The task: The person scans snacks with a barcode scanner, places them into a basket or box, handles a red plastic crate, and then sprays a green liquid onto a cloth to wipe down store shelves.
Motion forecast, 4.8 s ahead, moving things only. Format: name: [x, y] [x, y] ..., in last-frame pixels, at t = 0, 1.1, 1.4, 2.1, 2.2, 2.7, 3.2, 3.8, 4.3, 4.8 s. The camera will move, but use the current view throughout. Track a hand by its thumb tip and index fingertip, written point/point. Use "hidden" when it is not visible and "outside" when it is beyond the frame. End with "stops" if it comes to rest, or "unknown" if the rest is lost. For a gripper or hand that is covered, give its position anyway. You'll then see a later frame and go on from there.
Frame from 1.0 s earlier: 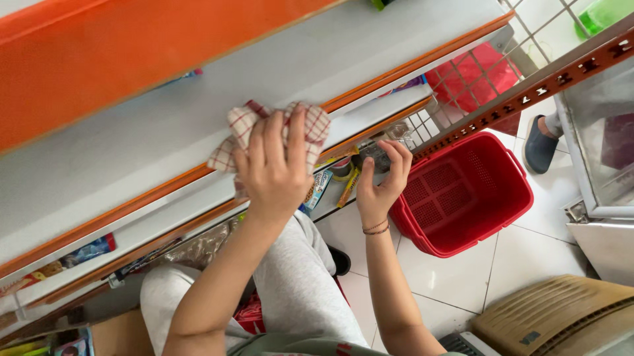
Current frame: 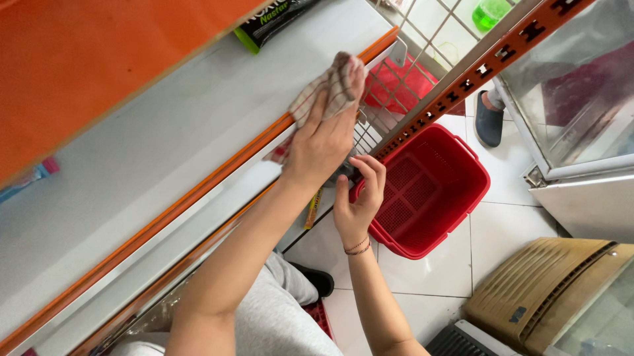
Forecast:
red and white checkered cloth: [322, 104] [213, 183] outside outside outside outside outside outside outside outside
left hand: [344, 110]/[352, 73] [241, 192]/[241, 163] [135, 314]/[86, 344] outside outside outside outside outside outside outside
right hand: [341, 176]/[351, 162] [288, 203]/[290, 190] [267, 216]/[265, 204] [209, 285]/[185, 280] [197, 307]/[166, 300] [183, 337]/[150, 319] [180, 336]/[148, 324] outside outside outside

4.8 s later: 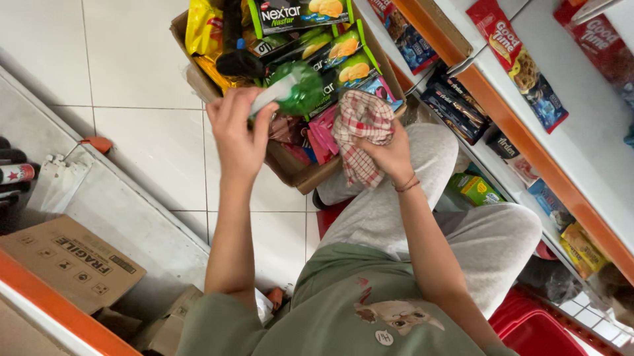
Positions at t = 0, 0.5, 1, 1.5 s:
red and white checkered cloth: [363, 131] [352, 119] [325, 137] [286, 146]
green spray bottle: [292, 91] [286, 158] [291, 173] [294, 187]
left hand: [275, 105]/[262, 96] [281, 158]/[272, 146] [277, 179]/[283, 162] [261, 185]/[272, 173]
right hand: [356, 141]/[369, 112] [343, 131]/[361, 98] [334, 133]/[328, 121] [285, 142]/[287, 124]

